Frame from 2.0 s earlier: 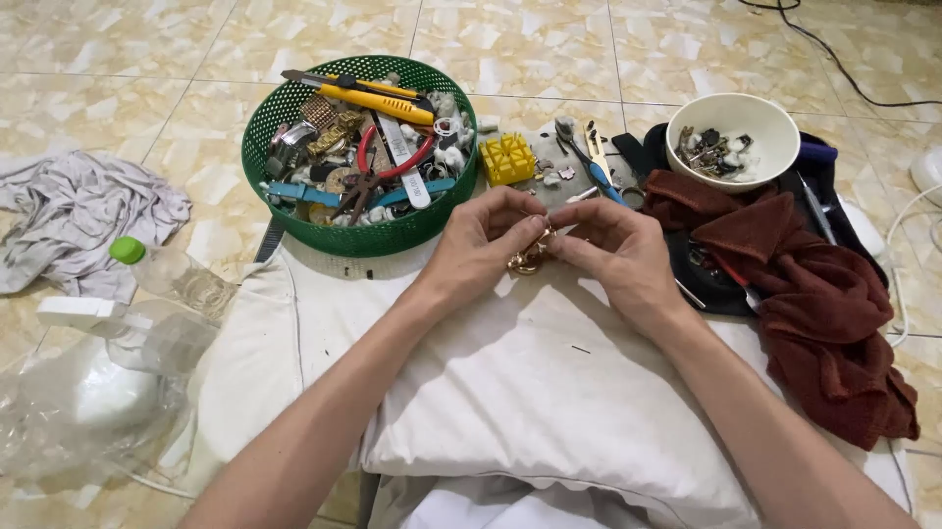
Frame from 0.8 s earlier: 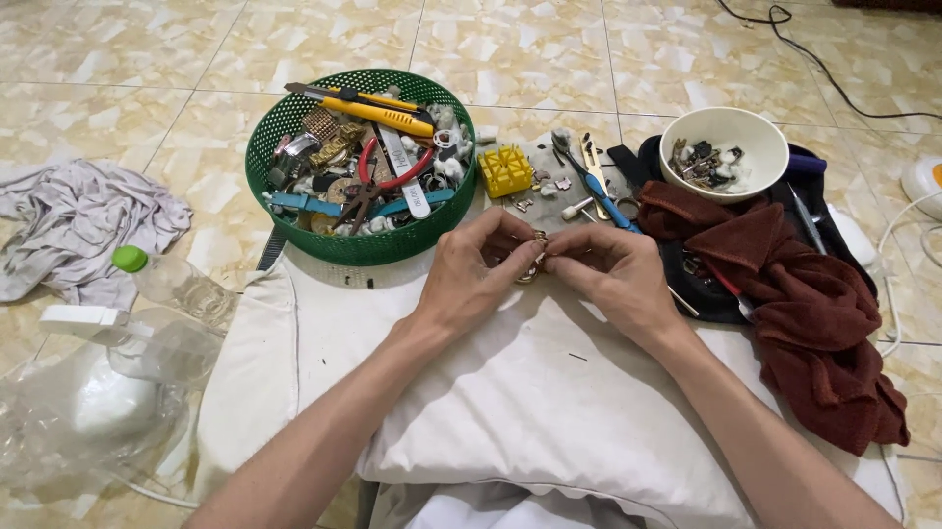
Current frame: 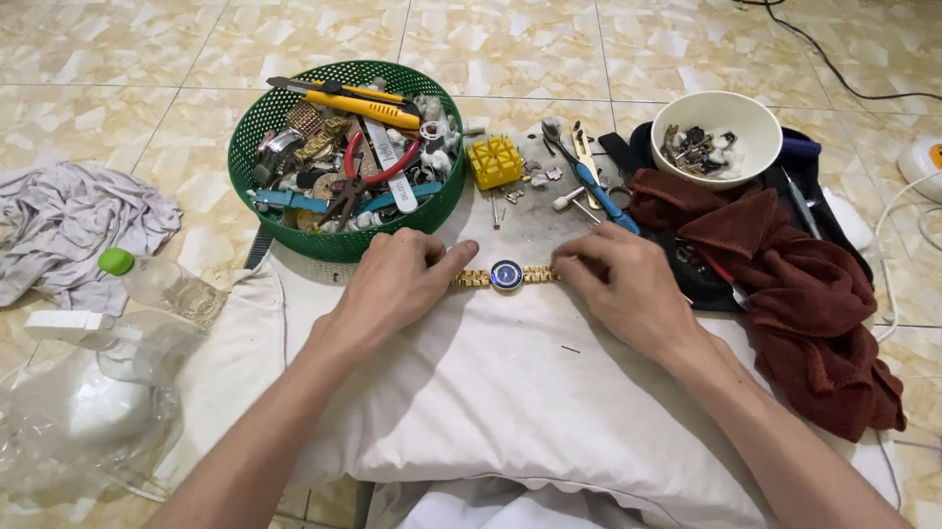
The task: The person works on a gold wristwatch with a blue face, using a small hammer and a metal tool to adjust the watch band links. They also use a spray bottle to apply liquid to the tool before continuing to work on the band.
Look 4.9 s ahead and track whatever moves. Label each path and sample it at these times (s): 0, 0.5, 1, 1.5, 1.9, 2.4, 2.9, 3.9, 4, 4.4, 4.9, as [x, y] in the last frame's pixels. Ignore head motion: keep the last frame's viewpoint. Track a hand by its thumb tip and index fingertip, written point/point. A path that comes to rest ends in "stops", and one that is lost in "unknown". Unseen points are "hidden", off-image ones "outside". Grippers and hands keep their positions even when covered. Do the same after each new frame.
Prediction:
gold wristwatch with blue face: [506, 275] [504, 273] [516, 277] [513, 295] [496, 289] [498, 289] [489, 287] [436, 298] stops
blue toothbrush: [590, 182] [590, 182] [590, 182] [590, 182] [583, 181] [606, 190] [575, 215] [572, 235] [535, 270] [598, 249] [538, 291]
left hand: [462, 247]/[444, 294] [454, 249]/[420, 285] [504, 293]/[496, 265] [506, 301]/[498, 292] [508, 297]/[480, 277] [562, 286]/[554, 275] [555, 286]/[531, 280] [482, 290]/[461, 302] [482, 294]/[465, 303] [476, 289]/[462, 302] [470, 289]/[439, 310]
right hand: [562, 260]/[557, 254] [558, 273]/[550, 260] [556, 294]/[552, 276] [541, 277]/[515, 271] [612, 206]/[613, 189] [638, 227]/[642, 204] [618, 247]/[629, 233] [588, 264]/[600, 258] [558, 296]/[553, 280] [629, 276]/[615, 259] [569, 319]/[557, 290]

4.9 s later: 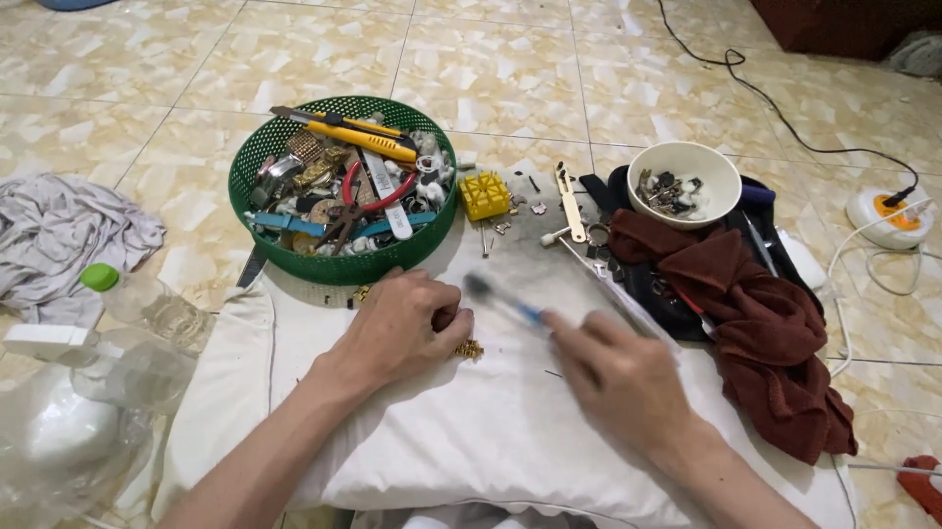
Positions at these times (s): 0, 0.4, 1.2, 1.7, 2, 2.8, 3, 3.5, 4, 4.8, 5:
blue toothbrush: [533, 314] [539, 295] [562, 270] [562, 279] [533, 279] [550, 282] [547, 279] [580, 274] [563, 284] [575, 333] [621, 311]
left hand: [462, 313]/[432, 333] [466, 308]/[449, 324] [469, 307]/[445, 328] [485, 327]/[449, 334] [495, 342]/[458, 340] [499, 350]/[478, 307] [497, 331]/[463, 304] [515, 248]/[515, 225] [446, 195]/[450, 184] [497, 291]/[499, 285] [490, 304]/[493, 295]
right hand: [555, 344]/[544, 317] [561, 322]/[546, 305] [581, 297]/[567, 278] [583, 308]/[566, 290] [552, 306]/[537, 285] [573, 315]/[567, 287] [569, 307]/[555, 291] [605, 300]/[594, 282] [587, 306]/[578, 289] [599, 360]/[593, 337] [640, 340]/[634, 317]

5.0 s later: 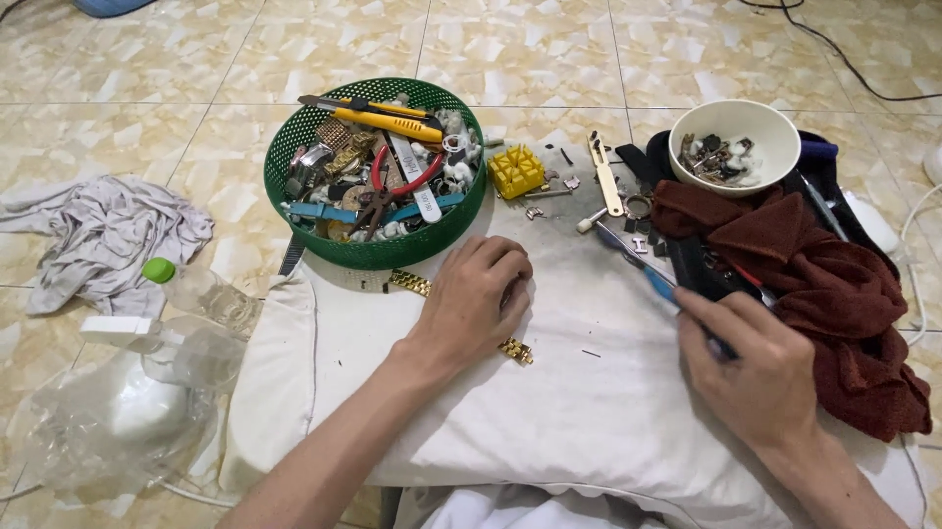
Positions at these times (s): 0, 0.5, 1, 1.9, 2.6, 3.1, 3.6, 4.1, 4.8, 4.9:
blue toothbrush: [662, 287] [597, 265] [598, 263] [624, 254] [614, 240] [637, 199] [648, 221] [630, 265] [625, 239] [631, 233]
small metal hammer: [631, 253] [631, 253] [631, 253] [631, 253] [631, 253] [631, 253] [631, 253] [631, 253] [609, 304] [607, 304]
left hand: [522, 284]/[526, 274] [589, 338]/[587, 338] [602, 341]/[586, 338] [580, 322]/[574, 308] [529, 219]/[530, 207] [561, 232]/[561, 204] [581, 203]/[580, 197] [556, 208]/[553, 217] [584, 252]/[570, 228] [580, 250]/[572, 222]
right hand: [683, 316]/[676, 293] [624, 284]/[608, 269] [629, 286]/[613, 269] [639, 277]/[646, 263] [657, 272]/[657, 253] [676, 236]/[674, 221] [666, 259]/[669, 266] [639, 284]/[650, 271] [642, 279]/[656, 268] [646, 273]/[661, 266]

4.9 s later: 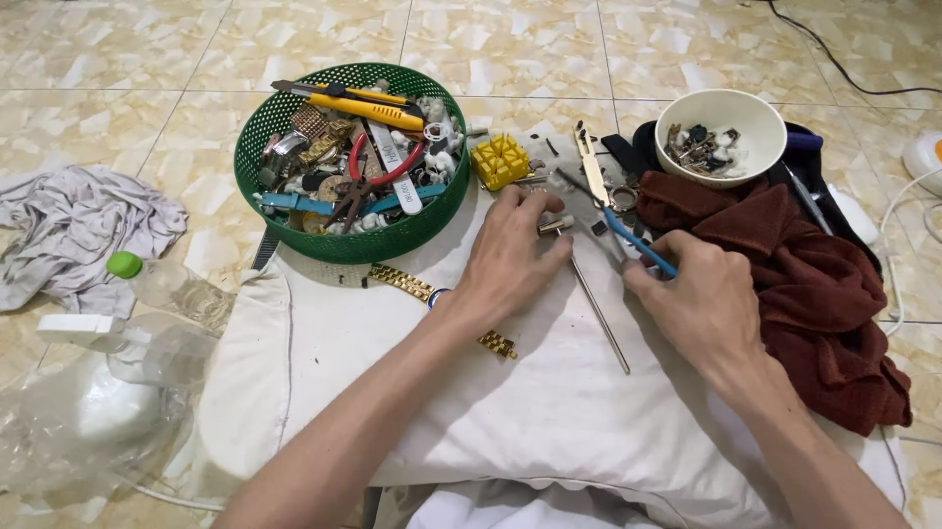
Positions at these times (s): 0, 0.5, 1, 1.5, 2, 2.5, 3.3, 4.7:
blue toothbrush: [618, 226] [607, 229] [580, 255] [627, 238] [647, 266] [617, 245] [622, 227] [637, 267]
small metal hammer: [592, 301] [598, 312] [507, 339] [506, 370] stops
left hand: [566, 244]/[558, 215] [602, 261]/[592, 260] [531, 306]/[522, 290] [581, 315]/[588, 284] [539, 273]/[517, 264] [536, 270]/[513, 275] [534, 263]/[523, 245] [549, 261]/[551, 230]
right hand: [632, 268]/[648, 261] [625, 262]/[644, 251] [589, 275]/[595, 274] [644, 259]/[641, 251] [652, 296]/[653, 276] [631, 276]/[616, 260] [635, 264]/[619, 242] [652, 310]/[646, 291]

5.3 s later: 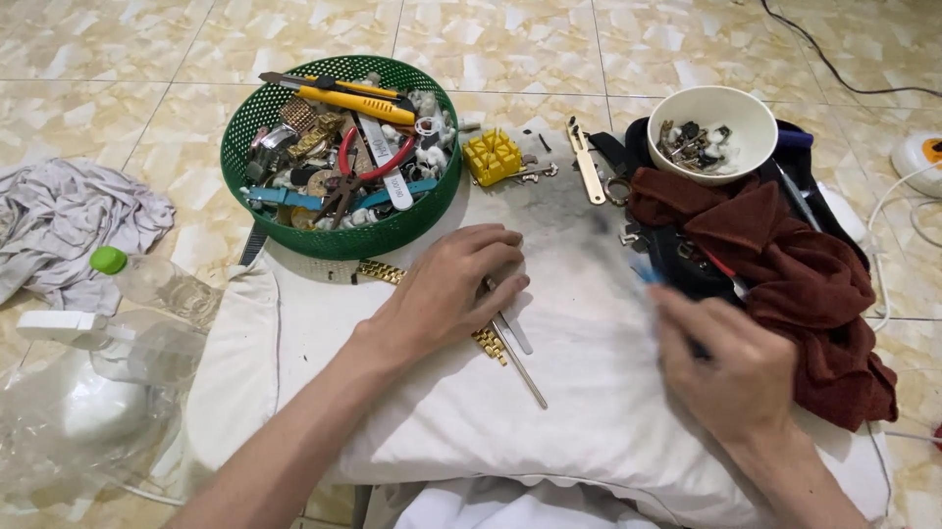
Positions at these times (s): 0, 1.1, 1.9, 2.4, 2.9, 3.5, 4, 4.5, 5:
gold wristwatch with blue face: [439, 298] [439, 297] [443, 283] [497, 261] stops
small metal hammer: [509, 351] [499, 331] [579, 325] [581, 337] [567, 335] stops
metal tweezers: [511, 320] [494, 294] [564, 322] [551, 331] [560, 272] [577, 264] [576, 263] [582, 248] [574, 228]
white cotton wad: hidden hidden hidden hidden hidden hidden hidden [503, 172] [529, 214]
left hand: [526, 279]/[516, 270] [458, 322]/[480, 242] [471, 280]/[467, 272] [534, 274]/[515, 255] [520, 270]/[502, 244] [517, 258]/[520, 237] [439, 157]/[430, 151] [492, 177]/[497, 163] [524, 210]/[537, 203]
right hand: [658, 317]/[655, 295] [486, 313]/[487, 264] [585, 325]/[581, 324] [540, 332]/[543, 330] [553, 282]/[547, 257] [585, 273]/[570, 254] [579, 276]/[565, 246] [574, 249]/[557, 231] [543, 211]/[538, 209]

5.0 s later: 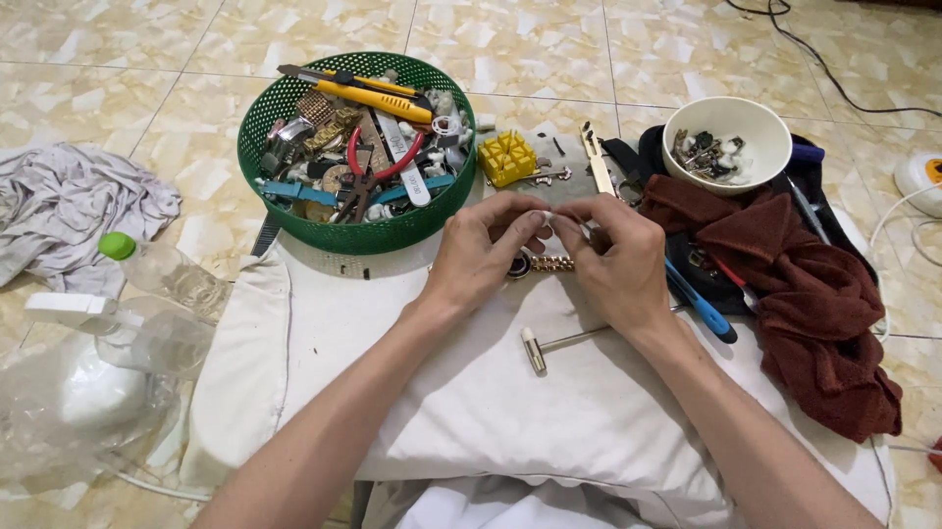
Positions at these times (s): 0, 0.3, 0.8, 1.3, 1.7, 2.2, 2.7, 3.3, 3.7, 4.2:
metal tweezers: [592, 232] [594, 215] [587, 214] [587, 215] [579, 213] [571, 210] [569, 213] [564, 210] [562, 218] [557, 219]
white cotton wad: [545, 217] [544, 218] [549, 217] [547, 216] [525, 198] [522, 202] [529, 202] [516, 190] stops
left hand: [540, 213]/[553, 207] [539, 221]/[554, 195] [547, 229]/[553, 208] [547, 220]/[549, 218] [527, 202]/[527, 229] [518, 201]/[533, 195] [533, 209]/[532, 196] [510, 200]/[509, 183] [503, 195]/[514, 180] [511, 205]/[510, 179]
right hand: [559, 215]/[555, 212] [558, 215]/[557, 210] [559, 216]/[553, 211] [553, 218]/[551, 227] [556, 220]/[553, 230] [561, 228]/[559, 211] [550, 218]/[541, 196] [566, 217]/[558, 202] [558, 218]/[548, 204] [554, 216]/[543, 200]

